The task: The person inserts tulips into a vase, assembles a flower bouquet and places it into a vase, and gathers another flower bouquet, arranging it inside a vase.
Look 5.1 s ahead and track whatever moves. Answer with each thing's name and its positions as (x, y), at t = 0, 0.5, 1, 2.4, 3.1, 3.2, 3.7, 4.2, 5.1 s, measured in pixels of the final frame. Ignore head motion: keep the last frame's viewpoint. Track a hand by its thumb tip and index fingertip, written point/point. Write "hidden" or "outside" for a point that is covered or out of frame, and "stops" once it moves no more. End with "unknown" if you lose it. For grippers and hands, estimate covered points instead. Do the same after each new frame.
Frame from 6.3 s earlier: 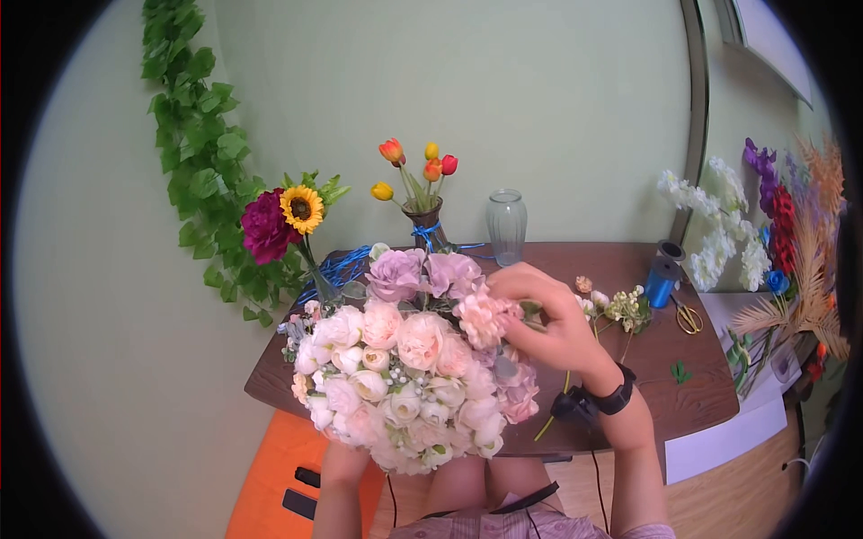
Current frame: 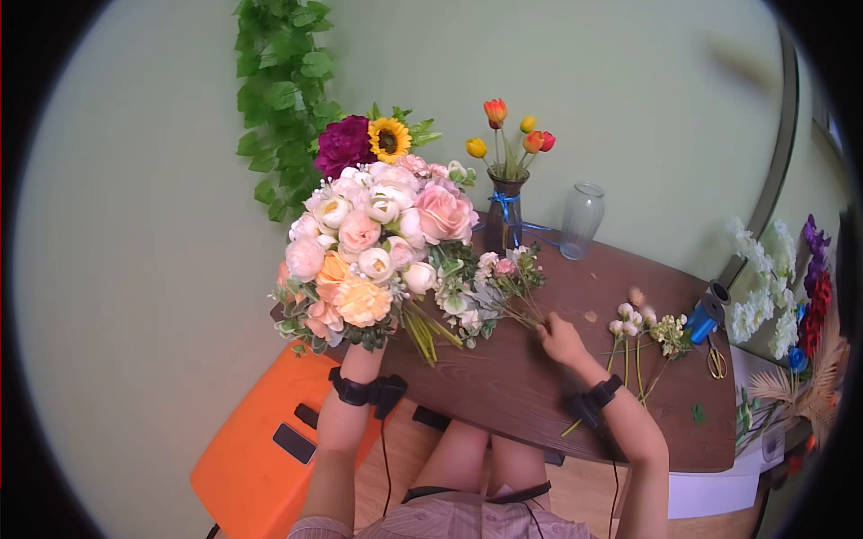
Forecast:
large pink and white flower bouquet: hidden (411, 256) (476, 282) (462, 322) (435, 309) (425, 308) (373, 297) (365, 295) (373, 297)
small pink flower sprig with gray-green leaves: (504, 280) (527, 281) (527, 281) (527, 281) (527, 281) (527, 281) (508, 277) (502, 278) (522, 271)
right hand: (538, 326)/(547, 326) (541, 323)/(553, 309) unknown

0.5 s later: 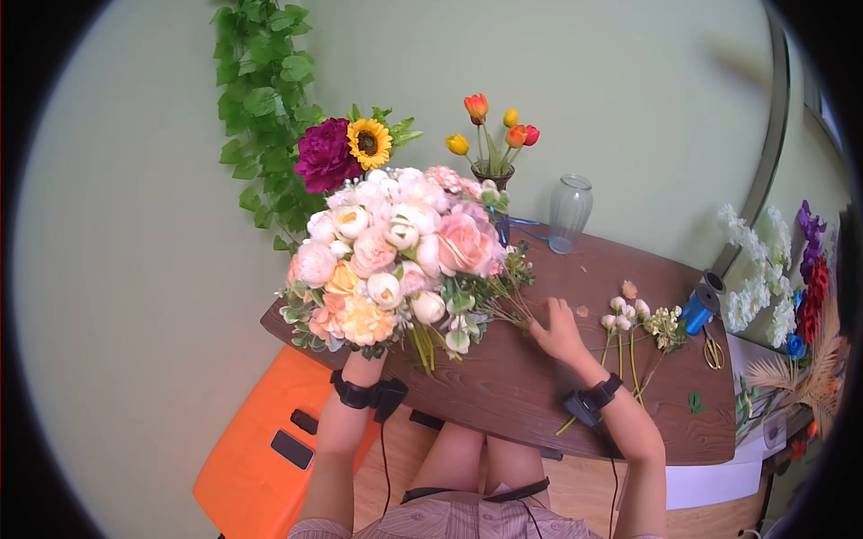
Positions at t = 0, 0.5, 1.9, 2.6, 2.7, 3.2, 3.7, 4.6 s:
large pink and white flower bouquet: (394, 259) (458, 284) (450, 323) (421, 311) (411, 311) (357, 302) (349, 301) (357, 302)
small pink flower sprig with gray-green leaves: (507, 280) (507, 280) (507, 280) (507, 280) (507, 280) (495, 275) (490, 276) (510, 269)
left hand: (393, 328)/(384, 307) (403, 398)/(414, 383) (354, 384)/(373, 374) (359, 382)/(377, 373) (367, 372)/(386, 362) (360, 328)/(379, 317) (358, 310)/(375, 298) (363, 286)/(377, 275)

